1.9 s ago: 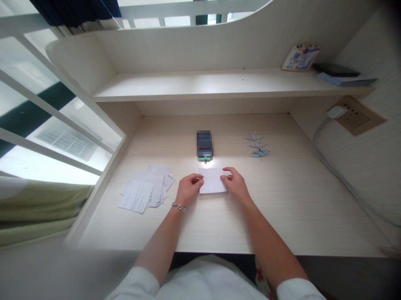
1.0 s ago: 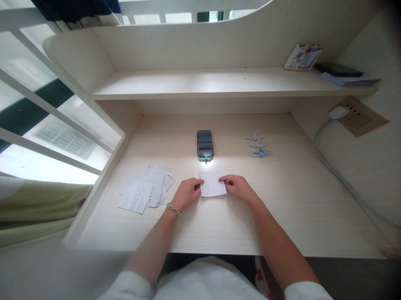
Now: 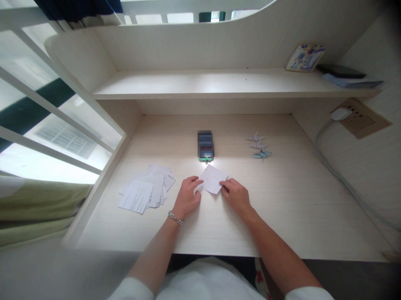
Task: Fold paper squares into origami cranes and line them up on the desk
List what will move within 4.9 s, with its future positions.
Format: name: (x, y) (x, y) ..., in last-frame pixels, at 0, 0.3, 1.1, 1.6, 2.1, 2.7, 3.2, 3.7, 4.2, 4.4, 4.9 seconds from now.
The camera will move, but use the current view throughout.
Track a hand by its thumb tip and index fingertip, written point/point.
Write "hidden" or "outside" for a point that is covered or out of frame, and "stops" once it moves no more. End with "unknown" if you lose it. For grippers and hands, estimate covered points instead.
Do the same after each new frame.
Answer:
left hand: (197, 192)/(204, 183) (210, 194)/(213, 190) (203, 184)/(203, 186) (201, 182)/(199, 178) stops
right hand: (224, 187)/(219, 184) (219, 189)/(216, 188) (221, 181)/(220, 181) (218, 178)/(221, 178) stops

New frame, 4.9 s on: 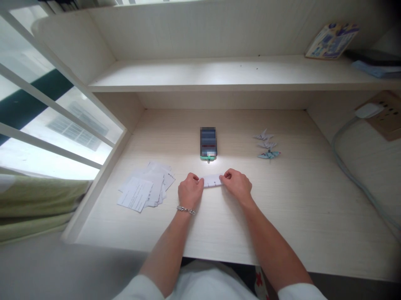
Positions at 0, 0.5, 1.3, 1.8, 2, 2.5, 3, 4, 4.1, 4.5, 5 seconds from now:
left hand: (202, 180)/(199, 181) (201, 180)/(198, 182) (201, 180)/(201, 181) (207, 187)/(213, 183) (211, 195)/(213, 182) (212, 198)/(212, 183) (213, 198)/(213, 183) (211, 199)/(215, 189) (211, 200)/(215, 189) (212, 203)/(209, 188) (207, 201)/(203, 187)
right hand: (222, 177)/(225, 179) (222, 177)/(225, 179) (223, 177)/(224, 179) (217, 183)/(210, 179) (214, 191)/(212, 180) (217, 199)/(217, 185) (216, 200)/(216, 187) (217, 200)/(212, 188) stops

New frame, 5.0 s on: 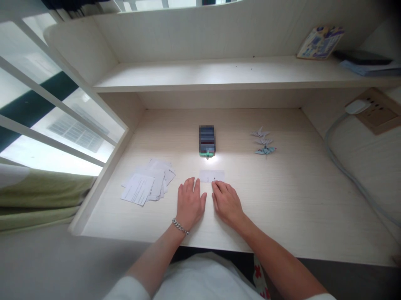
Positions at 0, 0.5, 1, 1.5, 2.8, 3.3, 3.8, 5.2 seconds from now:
white paper square: (212, 177) (211, 177) (215, 178) (214, 176) (212, 189) (212, 187) (215, 189) (209, 180)
left hand: (206, 194)/(202, 181) (209, 189)/(210, 181) (206, 184)/(207, 186) (210, 184)/(210, 185) (204, 179)/(203, 182) (206, 180)/(207, 183) (193, 185)/(193, 189) (213, 176)/(212, 177)
right hand: (214, 194)/(211, 182) (223, 194)/(223, 182) (223, 186)/(221, 185) (216, 184)/(214, 183) (227, 186)/(227, 189) (218, 181)/(219, 184) (222, 180)/(224, 184) (218, 177)/(217, 177)

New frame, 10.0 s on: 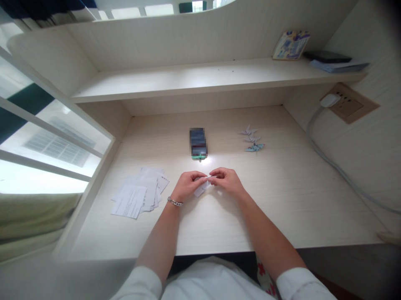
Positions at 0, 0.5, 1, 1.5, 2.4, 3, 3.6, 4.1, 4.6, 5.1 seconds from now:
left hand: (207, 180)/(208, 178) (207, 179)/(207, 179) (206, 179)/(206, 179) (206, 178)/(206, 179) (206, 178)/(206, 178) (203, 175)/(205, 172) (207, 180)/(205, 174) (205, 178)/(203, 172) (207, 182)/(204, 177) (197, 177)/(193, 172)
right hand: (209, 180)/(209, 176) (209, 179)/(210, 176) (209, 180)/(210, 176) (216, 176)/(212, 171) (208, 179)/(208, 179) (209, 179)/(208, 178) (208, 180)/(208, 182) (208, 180)/(209, 183) (207, 183)/(208, 186) (216, 178)/(217, 182)

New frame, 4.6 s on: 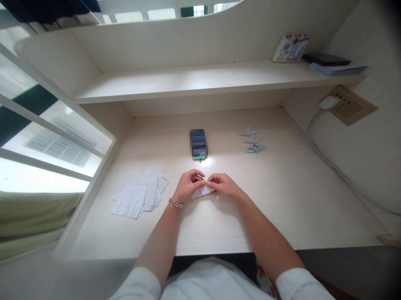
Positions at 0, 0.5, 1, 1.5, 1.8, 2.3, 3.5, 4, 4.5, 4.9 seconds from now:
white paper square: (203, 190) (197, 184) (200, 185) (200, 186) (201, 186) (202, 191) (203, 191) (200, 190) (210, 186) (203, 187)
left hand: (207, 182)/(204, 177) (197, 178)/(194, 173) (201, 179)/(198, 174) (201, 179)/(199, 174) (202, 179)/(200, 175) (205, 183)/(205, 187) (203, 184)/(204, 187) (202, 182)/(203, 185) (194, 182)/(196, 185) (204, 179)/(204, 182)
right hand: (206, 183)/(208, 187) (216, 179)/(217, 183) (209, 180)/(210, 186) (209, 184)/(210, 187) (208, 183)/(209, 186) (209, 185)/(209, 188) (214, 187)/(211, 189) (209, 183)/(209, 186) (220, 177)/(222, 179) (213, 181)/(211, 184)

